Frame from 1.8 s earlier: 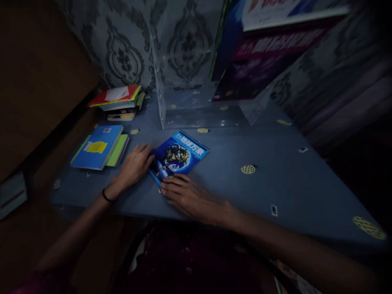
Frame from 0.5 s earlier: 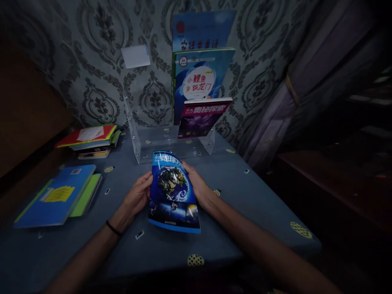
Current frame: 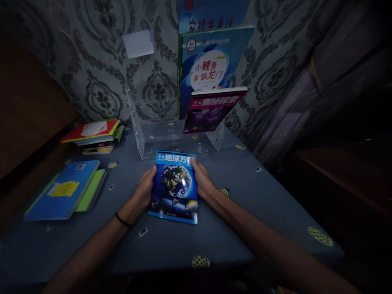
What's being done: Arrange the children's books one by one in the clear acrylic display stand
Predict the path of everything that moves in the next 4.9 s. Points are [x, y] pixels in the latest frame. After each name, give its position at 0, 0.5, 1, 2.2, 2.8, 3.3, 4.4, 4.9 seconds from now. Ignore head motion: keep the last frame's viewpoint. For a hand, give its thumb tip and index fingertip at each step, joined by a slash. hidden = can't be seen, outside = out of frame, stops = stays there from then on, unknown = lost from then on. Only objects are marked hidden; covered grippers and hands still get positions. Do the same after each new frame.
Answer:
dark blue book with Earth cover: [175, 185] [175, 191] [174, 189] [176, 185] [175, 186] [185, 185] [194, 165] [197, 206]
left hand: [159, 165]/[162, 170] [163, 170]/[174, 175] [158, 171]/[169, 171] [153, 168]/[162, 171] [158, 168]/[163, 171] unknown
right hand: [187, 157]/[185, 162] [182, 164]/[173, 169] [184, 162]/[174, 167] [189, 159]/[179, 164] [192, 171]/[188, 176] [201, 171]/[198, 178] [226, 144]/[214, 145] [229, 224]/[213, 212]

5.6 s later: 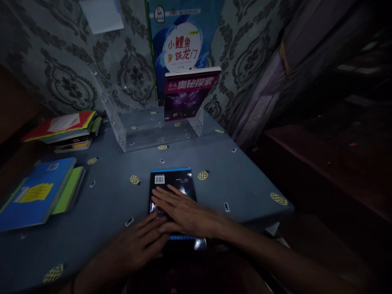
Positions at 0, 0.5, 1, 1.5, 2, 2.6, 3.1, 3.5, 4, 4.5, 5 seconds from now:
dark blue book with Earth cover: [174, 201] [174, 205] [172, 207] [174, 187] [170, 162] [181, 162] [186, 140] [192, 128] [192, 80] [189, 84] [185, 95]
left hand: [160, 246]/[169, 235] [160, 246]/[170, 235] [159, 247]/[172, 233] [151, 198]/[150, 174] unknown
right hand: [158, 233]/[148, 200] [175, 192]/[173, 172] [203, 244]/[187, 201] [201, 188]/[184, 177] [193, 163]/[183, 160] [197, 159]/[190, 149] [203, 142]/[196, 141] [208, 126]/[201, 126] [213, 77]/[212, 85] [206, 82]/[203, 81] [202, 96]/[201, 94]

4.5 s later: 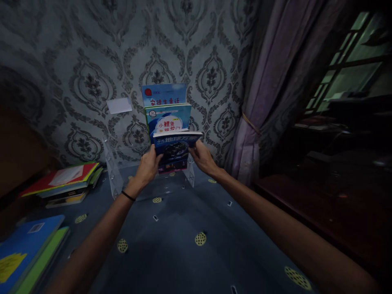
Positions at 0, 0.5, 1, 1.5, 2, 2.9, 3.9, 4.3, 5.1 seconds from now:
left hand: [161, 155]/[159, 145] [162, 160]/[154, 157] [162, 159]/[156, 156] [161, 159]/[157, 157] [161, 158]/[157, 158] [161, 159]/[156, 158] stops

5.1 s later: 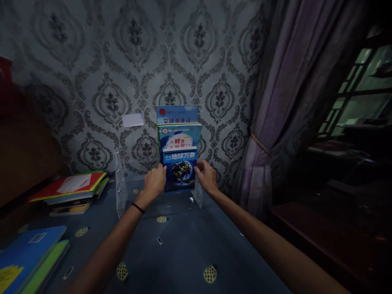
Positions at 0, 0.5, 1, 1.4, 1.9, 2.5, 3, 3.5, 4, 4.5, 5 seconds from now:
blue book with yellow heart: [20, 263] [20, 263] [20, 263] [20, 263] [20, 263] [20, 263] [20, 263] outside outside outside outside
left hand: [165, 168]/[162, 171] [165, 159]/[161, 162] [164, 154]/[157, 143] [165, 146]/[158, 131] [162, 144]/[157, 129] [159, 148]/[157, 135] [124, 222]/[129, 205] outside outside outside [96, 273]/[102, 252]
right hand: [195, 167]/[195, 166] [195, 160]/[194, 158] [196, 160]/[195, 152] [195, 160]/[195, 147] [195, 159]/[196, 145] [194, 160]/[197, 144] unknown

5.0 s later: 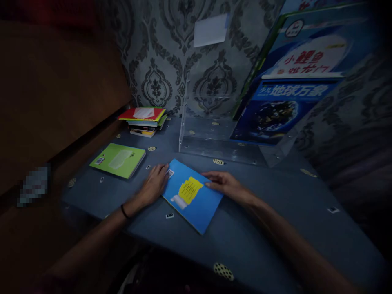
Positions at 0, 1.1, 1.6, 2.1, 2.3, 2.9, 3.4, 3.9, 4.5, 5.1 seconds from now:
blue book with yellow heart: [190, 193] [184, 186] [191, 181] [199, 189] [200, 188] [204, 187] [203, 189] [205, 190] [220, 166] [211, 201]
left hand: [167, 176]/[170, 167] [181, 176]/[179, 171] [181, 176]/[180, 172] [180, 178]/[180, 174] [174, 174]/[182, 169] [175, 170]/[181, 164] [185, 182]/[185, 172] [196, 209]/[203, 193] [189, 165]/[187, 174] [186, 176]/[182, 182]

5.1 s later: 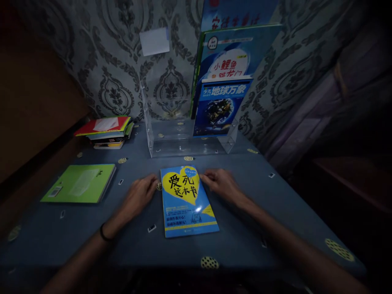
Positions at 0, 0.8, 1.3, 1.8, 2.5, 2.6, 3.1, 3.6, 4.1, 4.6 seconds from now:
blue book with yellow heart: [186, 199] [186, 198] [186, 198] [186, 198] [184, 199] [183, 199] [168, 195] [173, 188] [180, 173] [179, 171]
left hand: [159, 182]/[157, 189] [169, 182]/[170, 174] [207, 238]/[227, 231] [172, 192]/[172, 186] [170, 196]/[168, 181] [170, 194]/[168, 179] [160, 172]/[156, 165] [163, 165]/[165, 164] [158, 158]/[169, 159] [160, 168]/[162, 167]
right hand: [197, 176]/[200, 183] [193, 170]/[184, 164] [191, 171]/[183, 162] [171, 210]/[169, 190] [198, 208]/[196, 185] [197, 206]/[195, 182] [192, 200]/[188, 179] [190, 188]/[188, 172] [196, 166]/[191, 164] [193, 172]/[188, 165]

